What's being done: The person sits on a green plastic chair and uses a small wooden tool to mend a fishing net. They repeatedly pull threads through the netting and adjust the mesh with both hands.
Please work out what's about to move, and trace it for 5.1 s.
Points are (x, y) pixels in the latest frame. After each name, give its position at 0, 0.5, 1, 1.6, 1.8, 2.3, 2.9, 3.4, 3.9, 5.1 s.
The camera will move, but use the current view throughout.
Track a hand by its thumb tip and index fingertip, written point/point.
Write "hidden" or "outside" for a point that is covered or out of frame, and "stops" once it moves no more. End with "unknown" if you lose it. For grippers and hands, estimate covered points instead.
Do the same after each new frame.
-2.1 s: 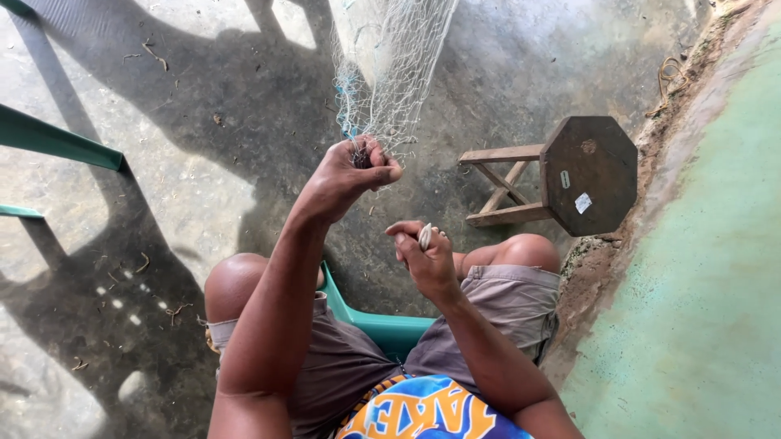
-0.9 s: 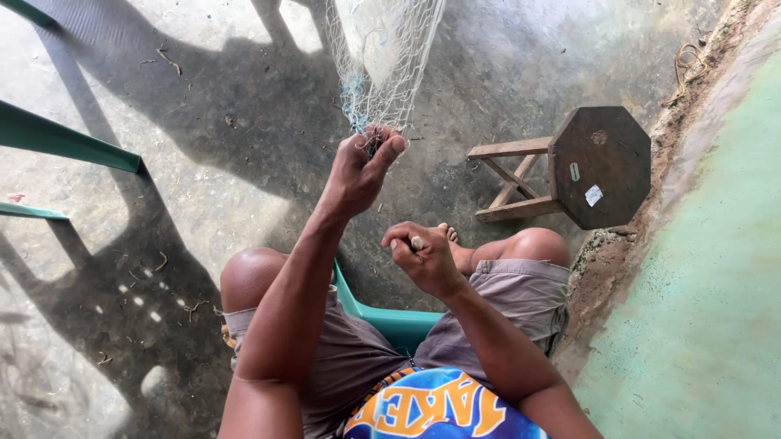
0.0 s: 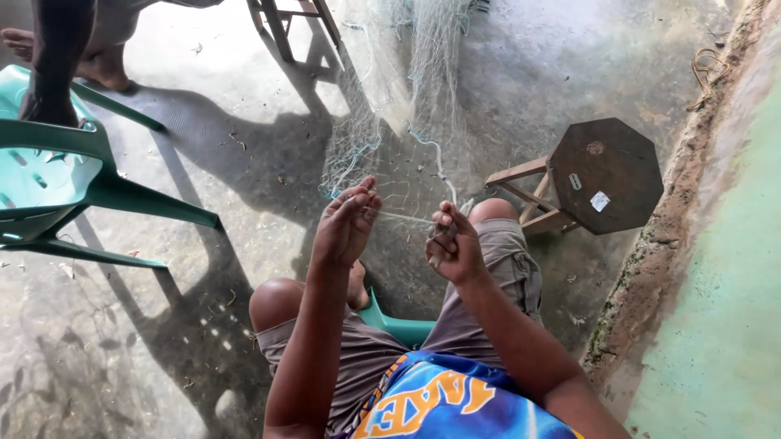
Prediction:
white fishing net with blue cord: (400, 104) (438, 128) (459, 118) (435, 122) (415, 123) (366, 119) (347, 131) (369, 129) (356, 132) (368, 130)
pale wooden netting needle: (451, 226) (479, 272) (488, 271) (461, 273) (468, 264) (480, 264) (479, 266) (440, 224) (392, 190) (396, 263)
left hand: (364, 197)/(364, 190) (394, 213)/(399, 208) (433, 223)/(428, 211) (404, 213)/(407, 210) (381, 222)/(384, 221) (349, 218)/(345, 215) (316, 217)/(318, 214) (352, 225)/(355, 222) (358, 225)/(357, 222) (373, 223)/(376, 224)
right hand: (452, 208)/(446, 205) (484, 244)/(479, 242) (491, 244)/(487, 240) (464, 244)/(456, 244) (475, 242)/(461, 239) (482, 261)/(450, 255) (480, 264)/(448, 255) (439, 231)/(435, 216) (399, 192)/(400, 184) (398, 270)/(384, 265)

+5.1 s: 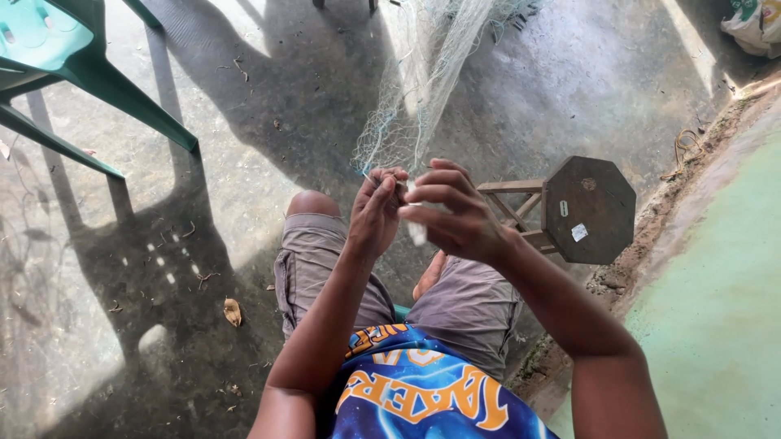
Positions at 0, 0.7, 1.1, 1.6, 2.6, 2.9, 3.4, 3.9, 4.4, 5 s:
white fishing net with blue cord: (412, 83) (406, 98) (392, 92) (422, 68) (442, 95) (454, 98) (491, 109) (493, 111) (493, 107) (489, 116)
pale wooden netting needle: (414, 217) (538, 108) (487, 65) (317, 107) (470, 170) (484, 175) (510, 188) (517, 191) (554, 258) (476, 268)
left hand: (388, 179)/(389, 181) (398, 180)/(379, 185) (396, 176)/(375, 184) (413, 178)/(396, 191) (432, 183)/(409, 186) (451, 187)/(429, 190) (490, 198)/(467, 200) (498, 206)/(474, 206) (493, 193)/(469, 193) (483, 206)/(457, 203)
right hand: (414, 225)/(401, 216) (538, 110)/(516, 106) (492, 44)/(468, 43) (329, 120)/(304, 107) (459, 173)/(462, 166) (476, 174)/(480, 171) (501, 184)/(503, 184) (501, 203)/(522, 182) (564, 265)/(545, 249) (458, 262)/(455, 257)

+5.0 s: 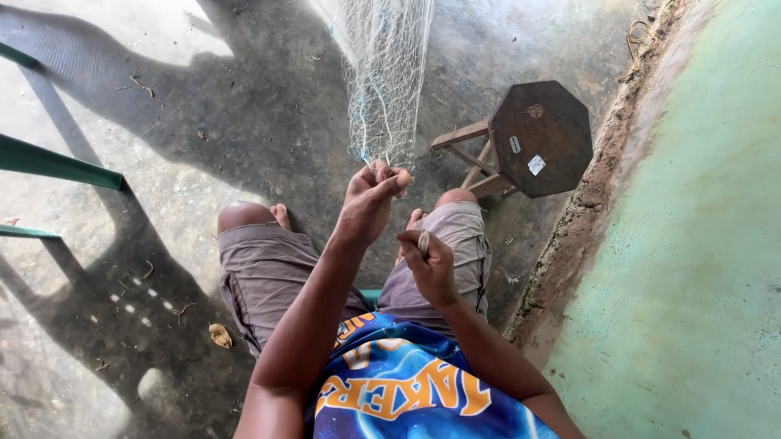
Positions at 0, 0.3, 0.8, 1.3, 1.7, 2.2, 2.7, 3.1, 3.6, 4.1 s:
white fishing net with blue cord: (384, 79) (371, 103) (325, 89) (320, 87) (316, 86) (321, 84) stops
pale wooden netting needle: (423, 243) (405, 269) (457, 182) (411, 112) (413, 108) (393, 130) (388, 138) (388, 140) (390, 141) (402, 138)
left hand: (408, 180)/(380, 183) (390, 206)/(365, 207) (343, 181)/(330, 188) (336, 185)/(329, 195) (343, 184)/(327, 194) (358, 173)/(353, 166) (354, 169)/(353, 166) (353, 172)/(352, 167) (355, 174)/(355, 167) (348, 169)/(347, 167)
right hand: (404, 241)/(400, 238) (386, 267)/(382, 269) (426, 202)/(416, 201) (386, 121)/(379, 125) (385, 109)/(380, 112) (383, 108)/(377, 109) (385, 110)/(382, 105) (386, 111)/(382, 105) (390, 110)/(388, 107) (398, 113)/(393, 106)

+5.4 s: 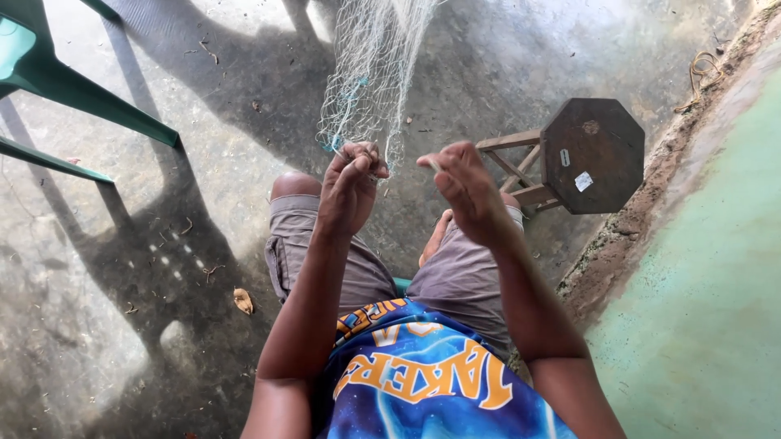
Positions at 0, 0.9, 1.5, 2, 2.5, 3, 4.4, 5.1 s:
white fishing net with blue cord: (370, 73) (369, 66) (398, 54) (402, 56) (389, 59) (394, 59) (395, 57) (379, 59)
pale wooden netting needle: (439, 167) (407, 136) (417, 146) (428, 215) (444, 159) (429, 137) (491, 201) (508, 48)
left hand: (364, 161)/(364, 160) (374, 162)/(373, 161) (389, 164)/(391, 162) (396, 157)/(399, 158) (384, 153)/(388, 156) (388, 155)/(392, 157) (397, 154)/(396, 155) (388, 150)/(379, 146)
right hand: (441, 178)/(421, 162) (411, 141)/(411, 130) (413, 167)/(418, 133) (435, 241)/(430, 233) (453, 167)/(448, 158) (432, 136)/(431, 133) (494, 208)/(473, 188) (508, 36)/(484, 45)

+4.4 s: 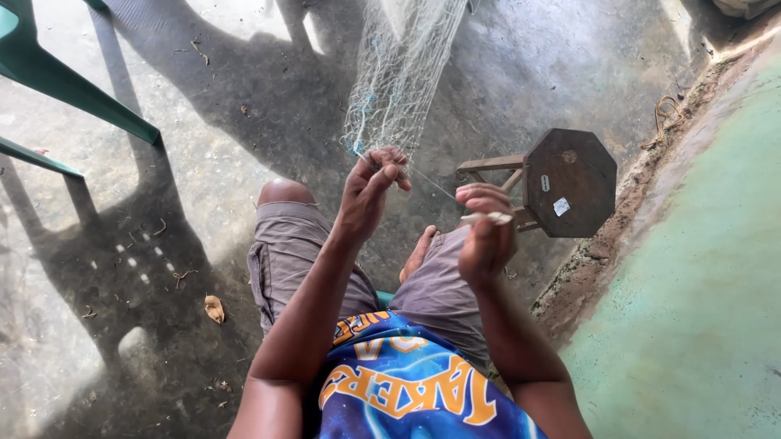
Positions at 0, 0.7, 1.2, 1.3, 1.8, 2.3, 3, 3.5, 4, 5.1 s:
white fishing net with blue cord: (398, 76) (383, 76) (371, 75) (372, 74) (376, 67) (421, 55) (455, 69) (434, 53) (406, 57) (372, 19)
pale wooden netting needle: (484, 219) (509, 78) (525, 54) (530, 50) (598, 54) (471, 186) (483, 204) (467, 194) (435, 197) (433, 103)
left hand: (393, 168)/(392, 169) (385, 164)/(377, 159) (385, 161)/(366, 159) (386, 160)/(365, 159) (390, 149)/(369, 151) (391, 153)/(398, 157) (401, 117)/(405, 122) (402, 114)/(403, 114) (374, 100)/(379, 102) (354, 93)/(361, 101)
right hand: (487, 226)/(468, 206) (510, 67)/(487, 73) (551, 12)/(522, 15) (552, 9)/(526, 18) (610, 38)/(590, 37) (477, 168)/(473, 170) (496, 191)/(492, 191) (478, 185)/(474, 180) (448, 186)/(442, 180) (422, 103)/(418, 83)

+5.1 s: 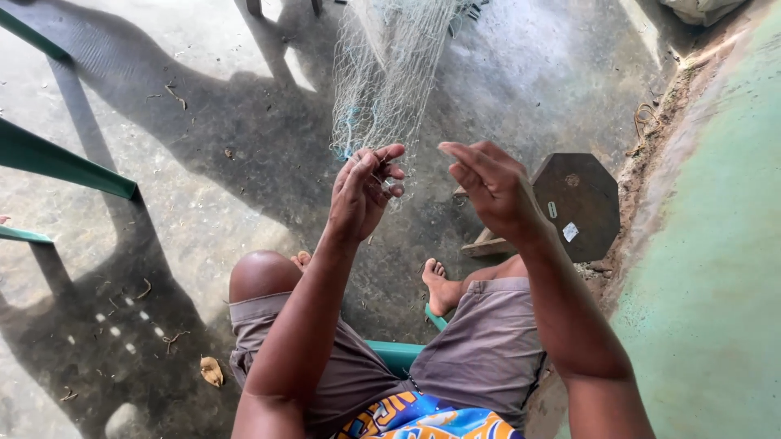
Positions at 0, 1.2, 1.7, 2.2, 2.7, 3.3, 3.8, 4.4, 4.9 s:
white fishing net with blue cord: (384, 78) (384, 96) (390, 92) (401, 96) (406, 98) (405, 97) (411, 99) (408, 102) (405, 111)
pale wooden netting needle: (464, 168) (420, 160) (404, 193) (386, 286) (394, 275) (442, 193) (434, 188) (491, 183) (542, 187)
left hand: (369, 155)/(376, 163) (377, 161)/(379, 167) (387, 164)/(389, 168) (393, 169)/(394, 172) (413, 190)/(399, 178) (411, 182)/(397, 174) (413, 185)/(403, 176) (410, 179)/(401, 174) (396, 175)/(395, 178)
right hand: (451, 168)/(445, 147) (421, 168)/(416, 153) (401, 204)/(390, 190) (385, 292)/(368, 274) (393, 280)/(380, 271) (440, 198)/(441, 194) (432, 187)/(432, 187) (492, 185)/(475, 174) (552, 189)/(535, 180)

